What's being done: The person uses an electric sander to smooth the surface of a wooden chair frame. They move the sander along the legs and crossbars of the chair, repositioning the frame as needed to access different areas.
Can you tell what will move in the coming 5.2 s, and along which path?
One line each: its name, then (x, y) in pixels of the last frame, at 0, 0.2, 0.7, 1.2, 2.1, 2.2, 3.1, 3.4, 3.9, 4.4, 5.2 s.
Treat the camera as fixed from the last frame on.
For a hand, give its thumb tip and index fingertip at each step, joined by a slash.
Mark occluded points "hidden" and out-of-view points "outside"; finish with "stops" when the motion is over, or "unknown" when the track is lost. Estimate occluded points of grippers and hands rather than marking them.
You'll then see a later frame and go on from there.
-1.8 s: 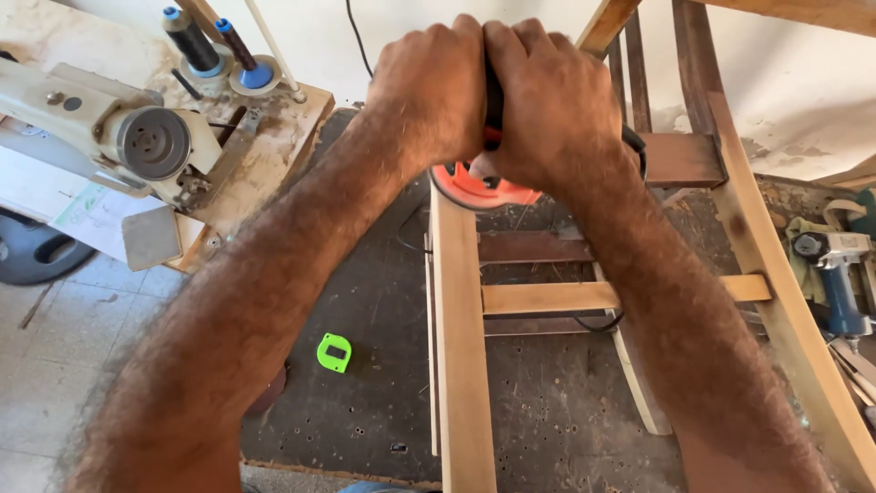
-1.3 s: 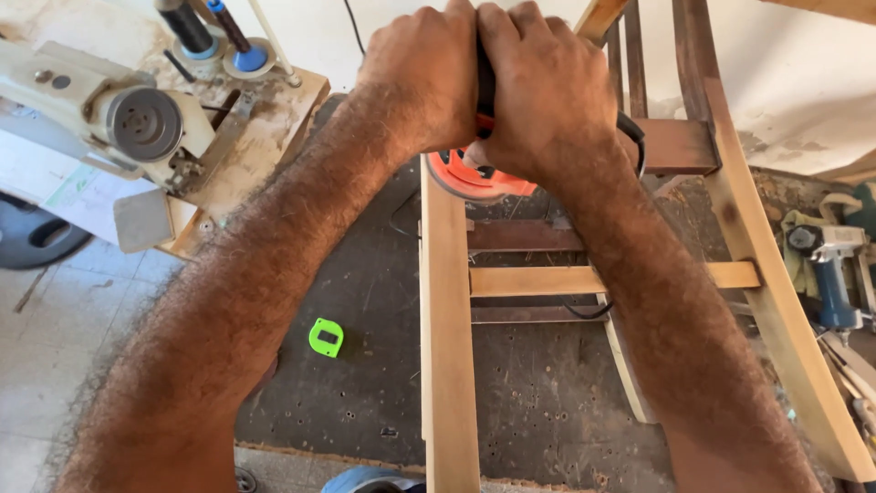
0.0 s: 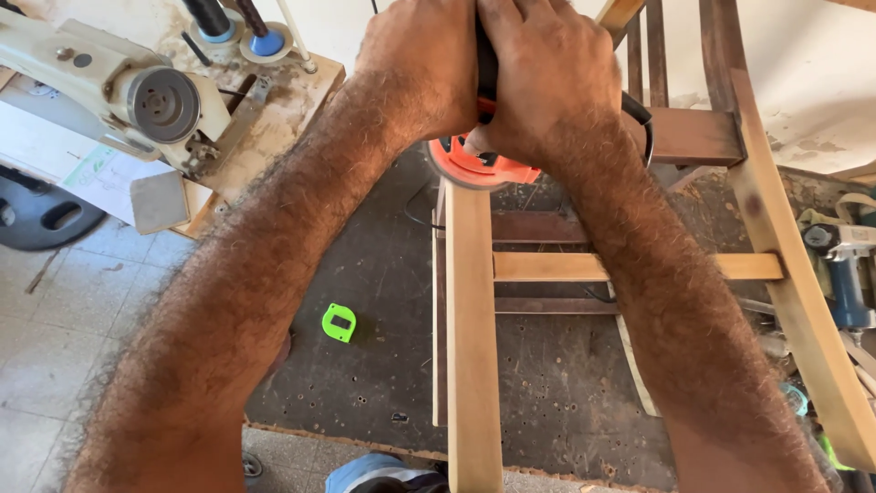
orange and black corded electric sander: (485, 126) (489, 136) (492, 186) (496, 246) (518, 478) outside (455, 94) (461, 60) (440, 57) stops
left hand: (471, 123)/(464, 44) (480, 145)/(465, 44) (469, 166)/(458, 93) (466, 230)/(456, 154) (482, 453)/(471, 393) (474, 458)/(470, 412) (491, 405)/(490, 356) (498, 364)/(496, 356) (499, 362)/(502, 349) (496, 362)/(498, 354) (505, 363)/(508, 350)
right hand: (491, 129)/(484, 10) (491, 139)/(491, 13) (477, 196)/(494, 64) (482, 261)/(493, 132) (520, 469)/(513, 397) (514, 479)/(509, 405) (441, 114)/(466, 10) (453, 84)/outside (448, 78)/outside (441, 87)/outside (443, 90)/outside

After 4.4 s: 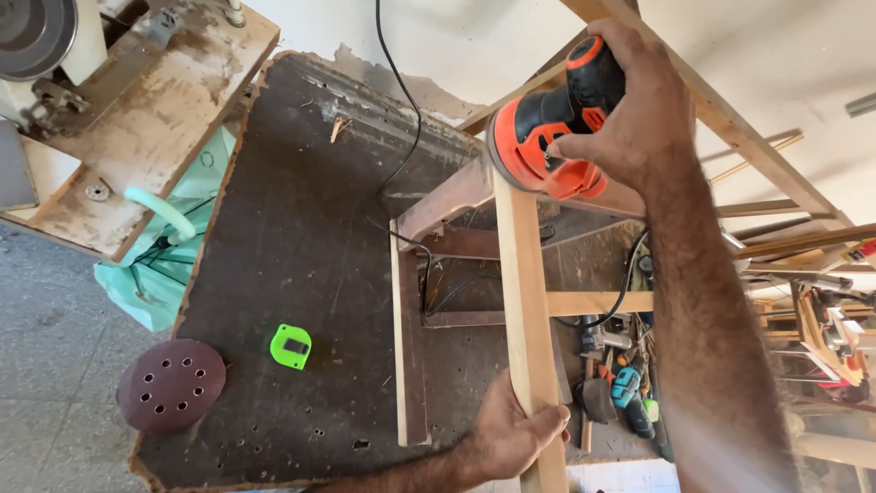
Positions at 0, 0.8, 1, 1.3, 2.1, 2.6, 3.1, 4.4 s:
orange and black corded electric sander: (554, 126) (556, 130) (558, 121) (560, 119) (557, 124) (558, 131) (561, 137) (559, 174)
right hand: (550, 153)/(590, 38) (553, 157)/(589, 34) (560, 143)/(589, 23) (560, 137)/(595, 17) (552, 147)/(592, 29) (554, 156)/(589, 39) (555, 160)/(597, 39) (561, 207)/(602, 92)

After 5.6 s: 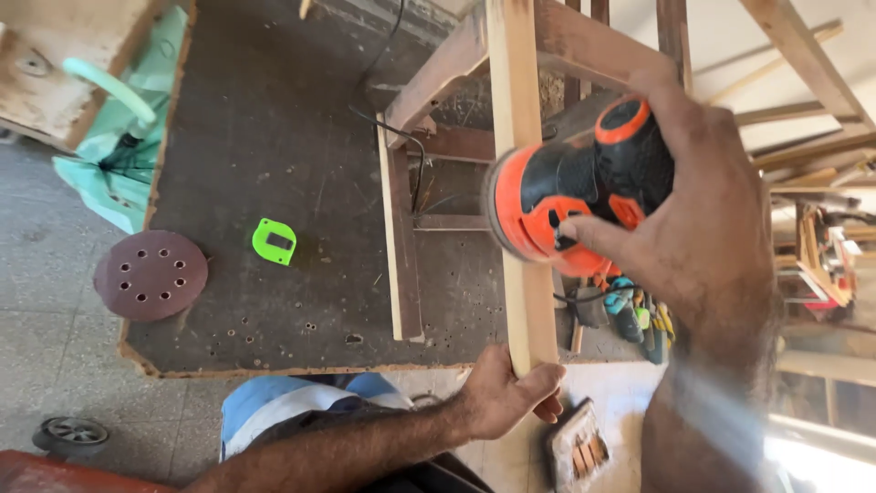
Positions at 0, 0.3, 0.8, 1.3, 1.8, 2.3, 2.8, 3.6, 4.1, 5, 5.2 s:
orange and black corded electric sander: (575, 185) (585, 289) (623, 386) (642, 418) (652, 390) (451, 352) (431, 313) (421, 299) (445, 329) (453, 362) (453, 358)
left hand: (561, 368)/(557, 397) (559, 404)/(562, 417) (545, 487)/(546, 492) (444, 317)/(461, 304) (436, 358)/(435, 367) (293, 482)/(291, 469) (205, 434)/(194, 422) (365, 337)/(375, 290) (442, 345)/(451, 286) (456, 358)/(451, 325) (465, 359)/(456, 317)
right hand: (568, 237)/(625, 86) (588, 326)/(639, 190) (614, 416)/(677, 291) (648, 456)/(691, 326) (670, 409)/(708, 326) (446, 358)/(472, 299) (440, 293)/(461, 270) (454, 258)/(465, 280) (451, 275)/(457, 266) (446, 301)/(448, 287) (444, 300)/(445, 284)

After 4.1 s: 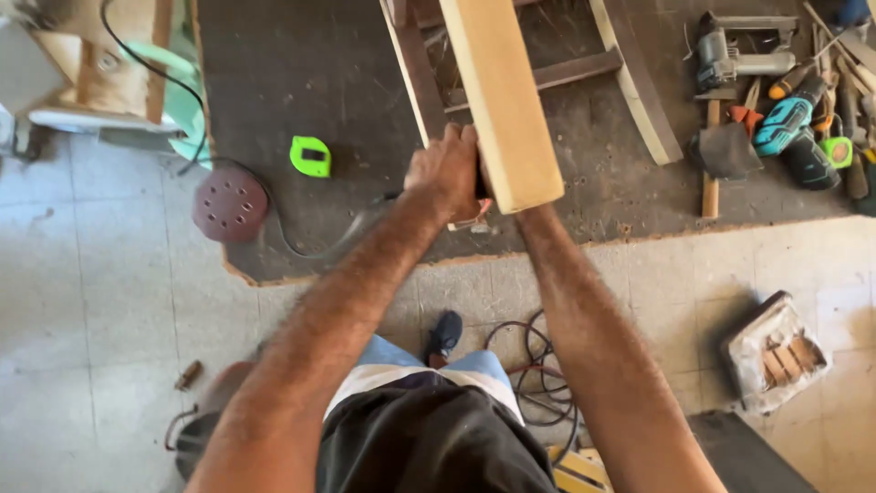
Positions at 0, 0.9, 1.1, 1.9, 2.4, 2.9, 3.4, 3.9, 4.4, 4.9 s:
orange and black corded electric sander: (479, 199) (490, 231) (488, 225) (487, 223) (480, 224) (481, 224) (511, 189) (525, 205) (521, 194) (515, 200)
left hand: (476, 215)/(472, 147) (482, 222)/(471, 187) (493, 222)/(475, 177) (475, 211)/(464, 175) (476, 211)/(456, 169) (484, 206)/(479, 143) (501, 206)/(519, 140) (515, 226)/(536, 166) (513, 207)/(527, 152) (505, 211)/(519, 154)
right hand: (471, 135)/(484, 125) (469, 165)/(475, 151) (464, 163)/(468, 148) (466, 154)/(467, 136) (465, 154)/(464, 135) (485, 156)/(484, 133) (557, 322)/(562, 306) (516, 418)/(516, 414) (540, 410)/(534, 408) (543, 398)/(536, 398)

